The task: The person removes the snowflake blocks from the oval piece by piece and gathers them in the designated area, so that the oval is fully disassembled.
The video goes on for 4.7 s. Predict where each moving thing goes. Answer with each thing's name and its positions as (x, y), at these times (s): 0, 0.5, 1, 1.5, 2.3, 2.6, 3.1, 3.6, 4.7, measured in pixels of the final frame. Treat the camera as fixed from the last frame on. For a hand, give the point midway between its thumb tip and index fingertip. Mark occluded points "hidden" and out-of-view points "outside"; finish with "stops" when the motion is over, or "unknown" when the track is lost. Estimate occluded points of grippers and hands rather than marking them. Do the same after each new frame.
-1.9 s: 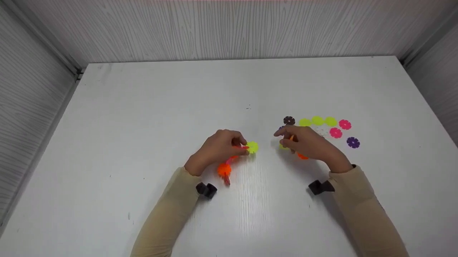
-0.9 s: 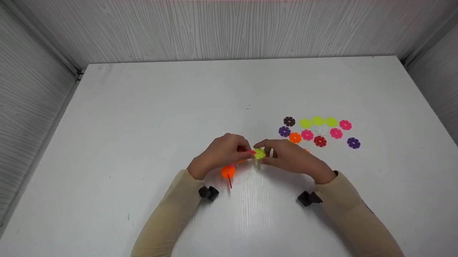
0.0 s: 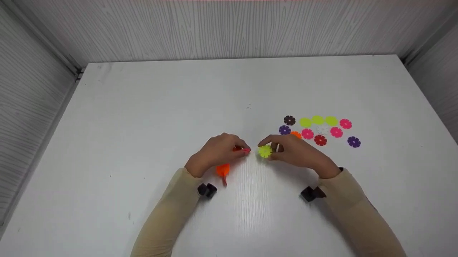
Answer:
yellow snowflake block: (266, 151) (272, 145) (281, 139) (289, 130) (302, 133) (307, 135) (311, 139) (311, 143) (310, 144)
red snowflake block: (224, 180) (224, 176) (223, 175) (221, 177) (221, 177) (220, 173) (220, 165) stops
left hand: (245, 149) (240, 151) (232, 150) (232, 150) (229, 150) (232, 147) (234, 143) (234, 143) (238, 144)
right hand: (260, 150) (267, 143) (277, 136) (285, 128) (300, 127) (306, 129) (309, 132) (310, 135) (307, 131)

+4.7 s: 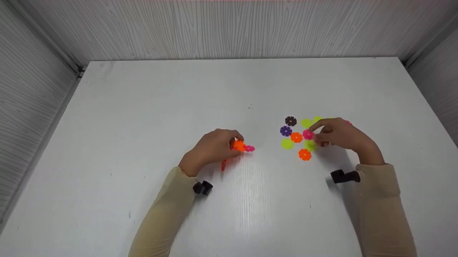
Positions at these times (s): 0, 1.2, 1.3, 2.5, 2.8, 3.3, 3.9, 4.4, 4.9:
pink snowflake block: (249, 148) (264, 150) (265, 150) (268, 145) (275, 142) (281, 142) (291, 139) (293, 144) (292, 148)
orange snowflake block: (239, 146) (253, 147) (254, 148) (250, 144) stops
red snowflake block: (223, 166) (235, 170) (235, 170) (230, 167) stops
left hand: (239, 144) (252, 146) (253, 146) (248, 143) stops
right hand: (308, 132) (258, 147) (257, 148) (262, 146) (268, 140) (279, 139) (289, 135) (292, 139) (291, 142)

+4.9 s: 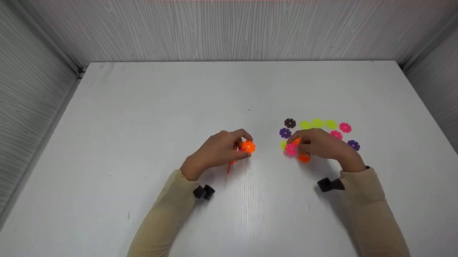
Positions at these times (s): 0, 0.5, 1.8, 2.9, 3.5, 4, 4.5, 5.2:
orange snowflake block: (248, 147) (248, 147) (255, 154) (259, 155) (260, 154) (264, 148) (267, 148) (269, 147)
pink snowflake block: (240, 150) (240, 150) (247, 152) (251, 153) (250, 152) (248, 149) (246, 152) (242, 158)
orange snowflake block: (232, 162) (232, 162) (239, 152) (241, 152) (241, 150) (238, 147) (237, 151) (236, 156)
left hand: (246, 146) (246, 146) (249, 151) (251, 154) (249, 151) (250, 150) (245, 153) (240, 158)
right hand: (290, 143) (290, 148) (275, 135) (253, 154) (255, 152) (258, 147) (262, 146) (265, 144)

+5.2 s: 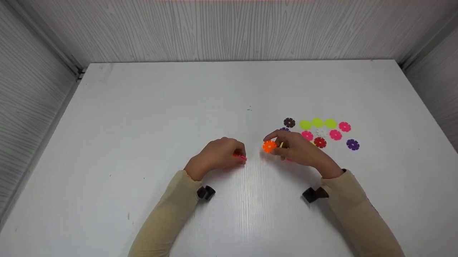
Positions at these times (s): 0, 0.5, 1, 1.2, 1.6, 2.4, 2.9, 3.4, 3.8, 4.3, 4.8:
pink snowflake block: (242, 158) (240, 156) (239, 156) (239, 153) (244, 150) (247, 149) (258, 153) (260, 152) (261, 151) (260, 151) (262, 144)
orange snowflake block: (235, 156) (231, 156) (230, 157) (231, 155) (234, 152) (237, 148) (247, 153) (251, 154) (251, 154) (251, 151) (252, 146)
left hand: (240, 157) (234, 157) (228, 156) (231, 154) (234, 151) (239, 148) (248, 152) (252, 153) (252, 153) (251, 150) (252, 146)
right hand: (265, 143) (268, 138) (271, 136) (271, 136) (272, 140) (273, 144) (259, 145) (255, 152) (254, 153) (255, 151) (255, 144)

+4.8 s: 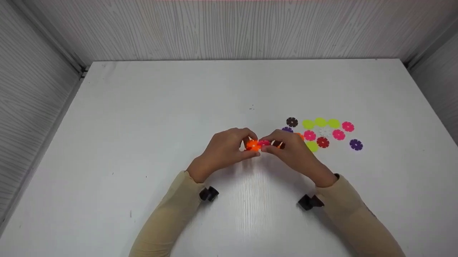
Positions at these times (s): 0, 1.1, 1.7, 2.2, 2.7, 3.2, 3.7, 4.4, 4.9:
pink snowflake block: (264, 143) (268, 148) (270, 147) (272, 145) (287, 143) (303, 140) (316, 146) (323, 157) (321, 157)
right hand: (257, 144) (262, 143) (264, 143) (270, 140) (285, 138) (303, 135) (314, 139) (319, 150) (318, 150)

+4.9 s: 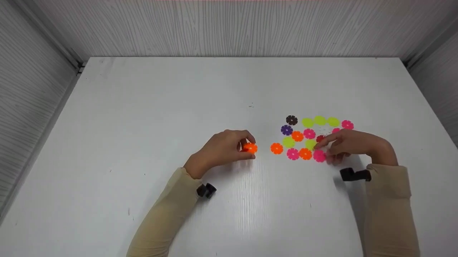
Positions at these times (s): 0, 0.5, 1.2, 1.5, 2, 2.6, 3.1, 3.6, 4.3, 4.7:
orange snowflake block: (250, 148) (253, 150) (259, 151) (260, 150) (262, 148) (265, 145) (285, 129) (320, 124) (350, 140) (349, 148)
red snowflake block: hidden hidden (251, 149) (254, 149) (255, 147) (254, 147) (265, 131) (270, 121) (277, 125) (274, 126)
left hand: (250, 148) (251, 150) (252, 148) (251, 149) (251, 146) (253, 147) (265, 132) (267, 119) (273, 120) (268, 120)
right hand: (317, 148) (308, 132) (272, 140) (261, 148) (257, 147) (261, 143) (280, 125) (317, 119) (347, 135) (346, 144)

